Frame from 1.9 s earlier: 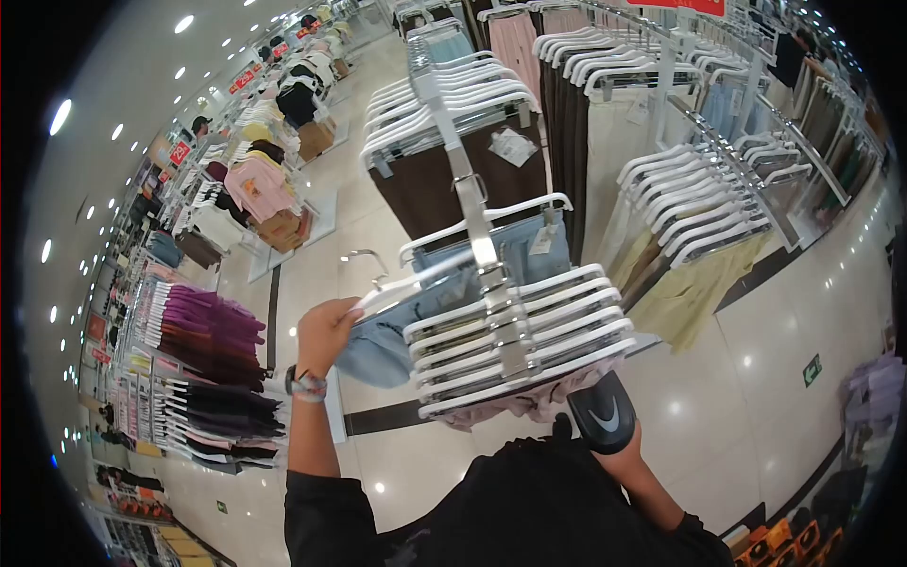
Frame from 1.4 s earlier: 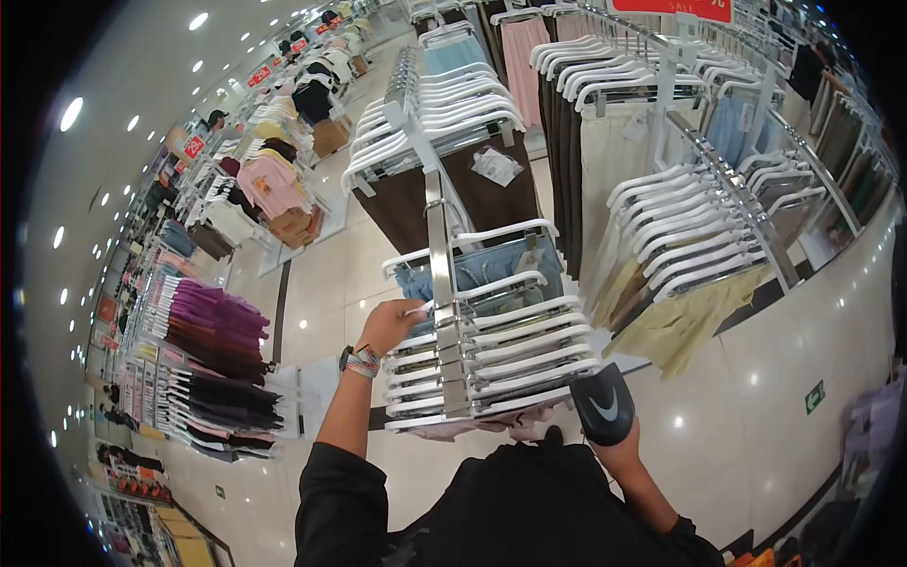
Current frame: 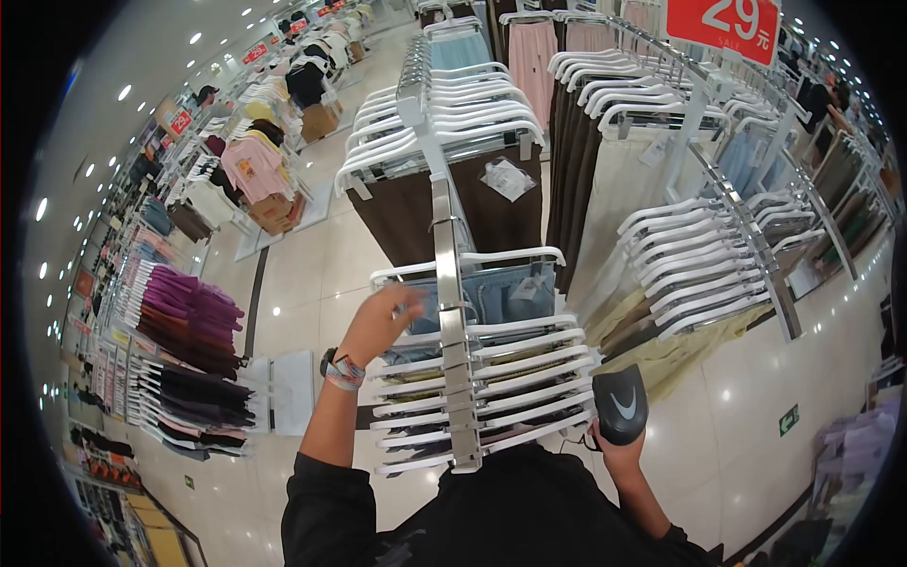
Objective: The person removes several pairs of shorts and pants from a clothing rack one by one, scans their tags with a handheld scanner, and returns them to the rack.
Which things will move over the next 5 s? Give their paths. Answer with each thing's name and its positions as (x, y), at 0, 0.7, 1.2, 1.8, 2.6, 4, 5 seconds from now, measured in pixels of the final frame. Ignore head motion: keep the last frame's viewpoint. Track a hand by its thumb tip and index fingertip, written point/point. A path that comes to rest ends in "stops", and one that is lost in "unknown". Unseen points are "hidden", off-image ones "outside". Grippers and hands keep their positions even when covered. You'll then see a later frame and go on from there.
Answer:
black handheld barcode scanner: (621, 404) (623, 415) (632, 431) (569, 467) (325, 479) (406, 490) (552, 473)
blue denim shorts on white hanger: (485, 296) (493, 289) (488, 304) (350, 375) (280, 458) (304, 412) (475, 294)
left hand: (423, 317)/(426, 305) (435, 285)/(425, 285) (437, 306)/(429, 298) (296, 380)/(292, 377) (203, 482)/(211, 482) (203, 429)/(208, 429) (403, 300)/(399, 303)
right hand: (588, 429)/(613, 395) (595, 434)/(611, 413) (602, 449)/(617, 431) (547, 484)/(561, 458) (327, 515)/(329, 498) (401, 518)/(403, 479) (541, 493)/(545, 451)

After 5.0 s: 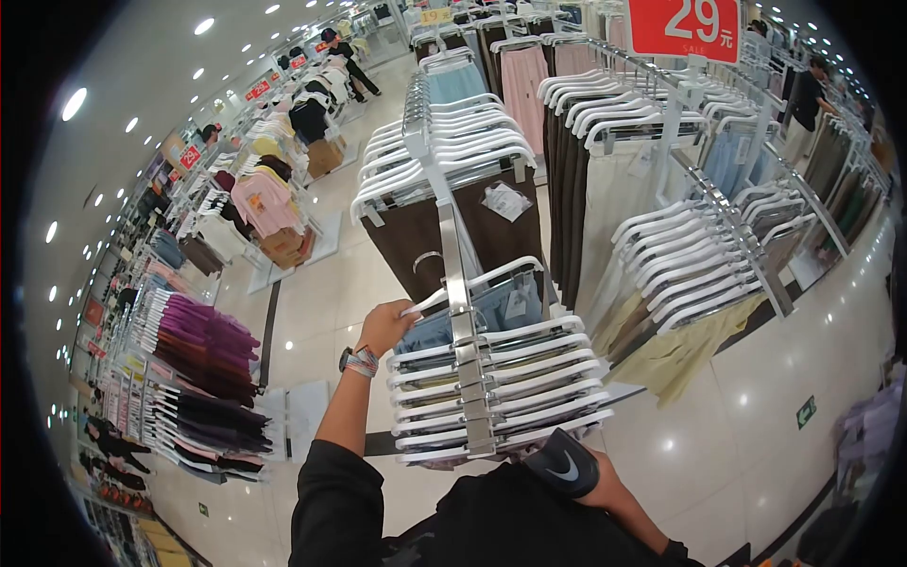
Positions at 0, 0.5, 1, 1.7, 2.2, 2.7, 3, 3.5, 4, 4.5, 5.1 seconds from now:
black handheld barcode scanner: (564, 465) (532, 463) (559, 462) (565, 434) (554, 369) (539, 323) (545, 343) (533, 435) (528, 453) (457, 412) (338, 363)
blue denim shorts on white hanger: (485, 312) (470, 323) (490, 304) (425, 336) stops
bunch of pink and yellow shorts on white hangers: (499, 397) (499, 397) (499, 397) (490, 394) (497, 349) (488, 322) (493, 325) (496, 332) (499, 330) (476, 352) (476, 352)
left hand: (418, 316)/(414, 319) (441, 315)/(435, 312) (437, 295)/(434, 297) (445, 473)/(454, 441) (452, 405)/(457, 371) (442, 358)/(448, 330) (452, 364)/(450, 335) (449, 363)/(448, 336) (439, 372)/(438, 344) (402, 407)/(398, 377) (324, 406)/(329, 394)
right hand: (555, 485)/(556, 444) (513, 481)/(524, 443) (522, 475)/(557, 447) (532, 449)/(547, 428) (530, 398)/(538, 374) (520, 352)/(525, 332) (523, 372)/(528, 351) (499, 448)/(524, 430) (501, 470)/(519, 452) (439, 439)/(455, 402) (323, 384)/(335, 368)

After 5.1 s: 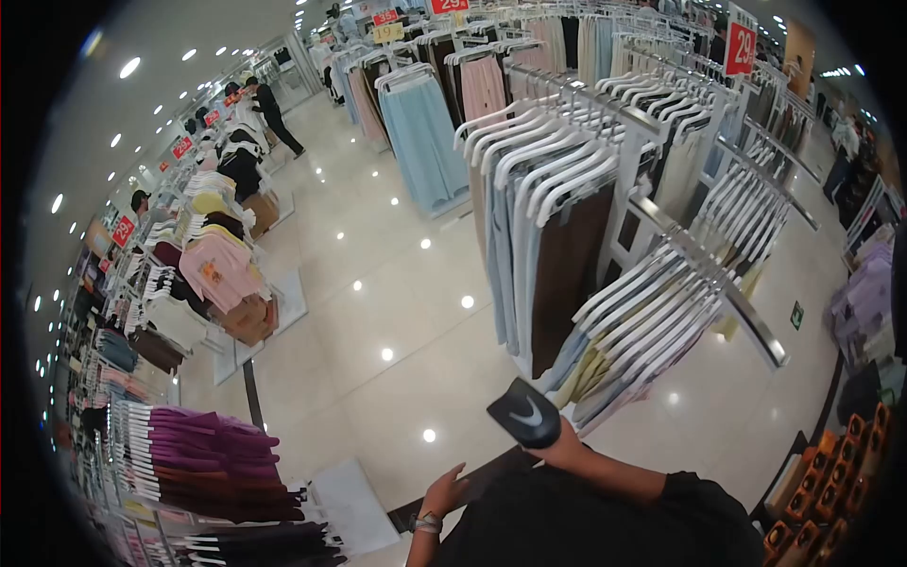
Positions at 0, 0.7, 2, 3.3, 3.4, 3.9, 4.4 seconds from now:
black handheld barcode scanner: (526, 414) (448, 326) (478, 237) (540, 179) (539, 161) (549, 120) (539, 88)
left hand: (468, 482)/(462, 465) (399, 445)/(397, 437) (358, 282)/(362, 283) (434, 203)/(436, 207) (442, 191)/(444, 195) (461, 162)/(462, 166) (465, 157)/(464, 161)
right hand: (519, 448)/(521, 422) (433, 345)/(437, 345) (461, 237)/(468, 240) (530, 177)/(531, 181) (527, 160)/(531, 164) (536, 122)/(538, 124) (531, 92)/(532, 92)

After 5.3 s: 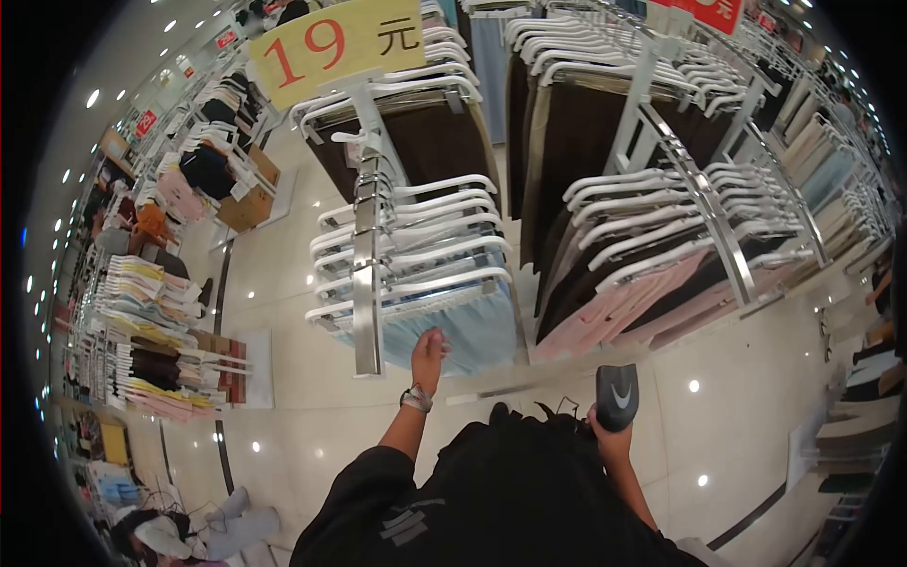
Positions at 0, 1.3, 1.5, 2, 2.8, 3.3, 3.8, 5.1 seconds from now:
black handheld barcode scanner: (616, 395) (611, 350) (593, 373) (589, 416) (637, 398) (655, 380) (614, 414) (471, 528)
pale aqua pants on white hanger: (442, 329) (441, 304) (439, 304) (437, 299) (452, 315) (504, 374) (501, 425) (420, 486)
bunch of light blue pants on white hangers: (411, 241) (414, 210) stops
left hand: (439, 337)/(443, 334) (400, 229)/(399, 240) (398, 235)/(397, 245) (400, 232)/(409, 236) (421, 243)/(422, 247) (485, 373)/(480, 363) (461, 486)/(481, 444) (333, 517)/(373, 505)
right hand: (589, 412)/(595, 407) (600, 381)/(602, 352) (577, 407)/(582, 379) (567, 443)/(576, 426) (616, 423)/(624, 413) (641, 408)/(644, 396) (624, 448)/(609, 413) (481, 551)/(477, 520)

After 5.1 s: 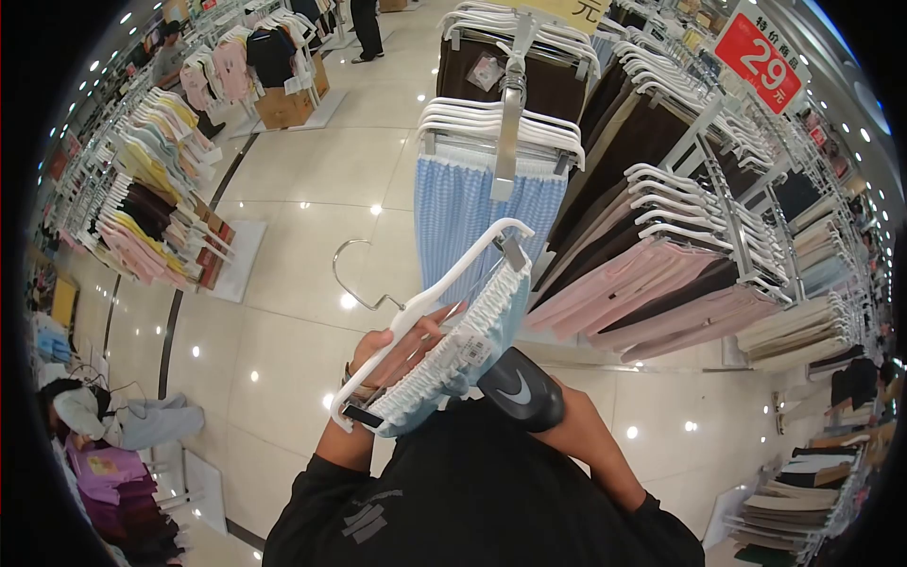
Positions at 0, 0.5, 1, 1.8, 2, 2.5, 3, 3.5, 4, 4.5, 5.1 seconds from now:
black handheld barcode scanner: (520, 390) (511, 387) (547, 373) (645, 315) (654, 310) (650, 310) (639, 301) (612, 274) (611, 304) (614, 300) (632, 311)
pale aqua pants on white hanger: (453, 354) (446, 364) (467, 338) (502, 275) (494, 279) (496, 292) (486, 290) stops
blue checked pants on white hanger: (471, 220) (471, 220) (471, 220) (471, 220) (471, 220) (471, 220) (471, 220) (471, 220) (482, 231) (480, 237) (433, 252)
left hand: (387, 332)/(437, 330) (396, 345)/(443, 345) (460, 339)/(491, 326) (502, 215)/(498, 215) (499, 224)/(494, 226) (497, 225)/(483, 234) (436, 212)/(436, 223) (449, 138)/(448, 129) (477, 153)/(473, 145) (480, 159)/(479, 155) (431, 196)/(423, 188)
right hand: (524, 421)/(529, 382) (515, 419)/(520, 382) (546, 407)/(552, 367) (644, 339)/(642, 318) (655, 334)/(651, 313) (650, 334)/(651, 316) (635, 320)/(638, 313) (606, 297)/(609, 284) (595, 320)/(603, 320) (600, 317)/(607, 318) (627, 331)/(631, 325)

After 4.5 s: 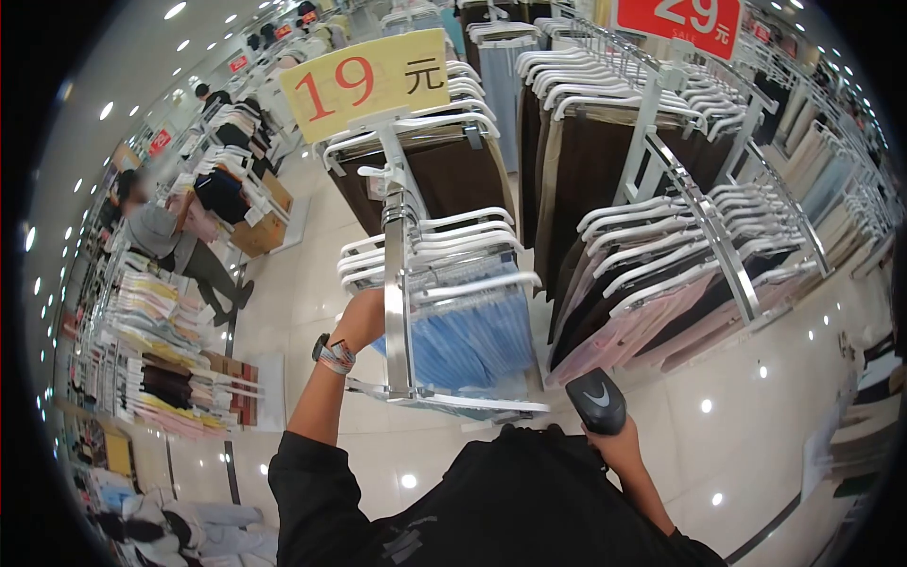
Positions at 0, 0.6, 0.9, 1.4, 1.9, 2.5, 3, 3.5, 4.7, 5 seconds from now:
black handheld barcode scanner: (597, 401) (627, 390) (620, 387) (579, 440) (527, 518) (534, 564) (578, 537) (615, 528) (580, 533) (492, 566)
blue checked pants on white hanger: (461, 340) (423, 369) (373, 408) (346, 459) (386, 536) (426, 515) (470, 520) (485, 529) (472, 512) (447, 501)
left hand: (402, 311)/(402, 303) (376, 360)/(368, 350) (325, 394)/(315, 386) (270, 492)/(261, 498) (262, 545)/(265, 551) (321, 538)/(347, 522) (402, 549)/(438, 534) (462, 550)/(498, 531) (408, 547)/(435, 530) (359, 540)/(382, 530)
right hand: (583, 427)/(592, 422) (625, 417)/(630, 406) (623, 418)/(621, 396) (579, 472)/(578, 449) (522, 540)/(525, 525) outside/(532, 557) (601, 545)/(595, 526) (636, 531)/(631, 513) (598, 551)/(596, 524) outside/(515, 558)

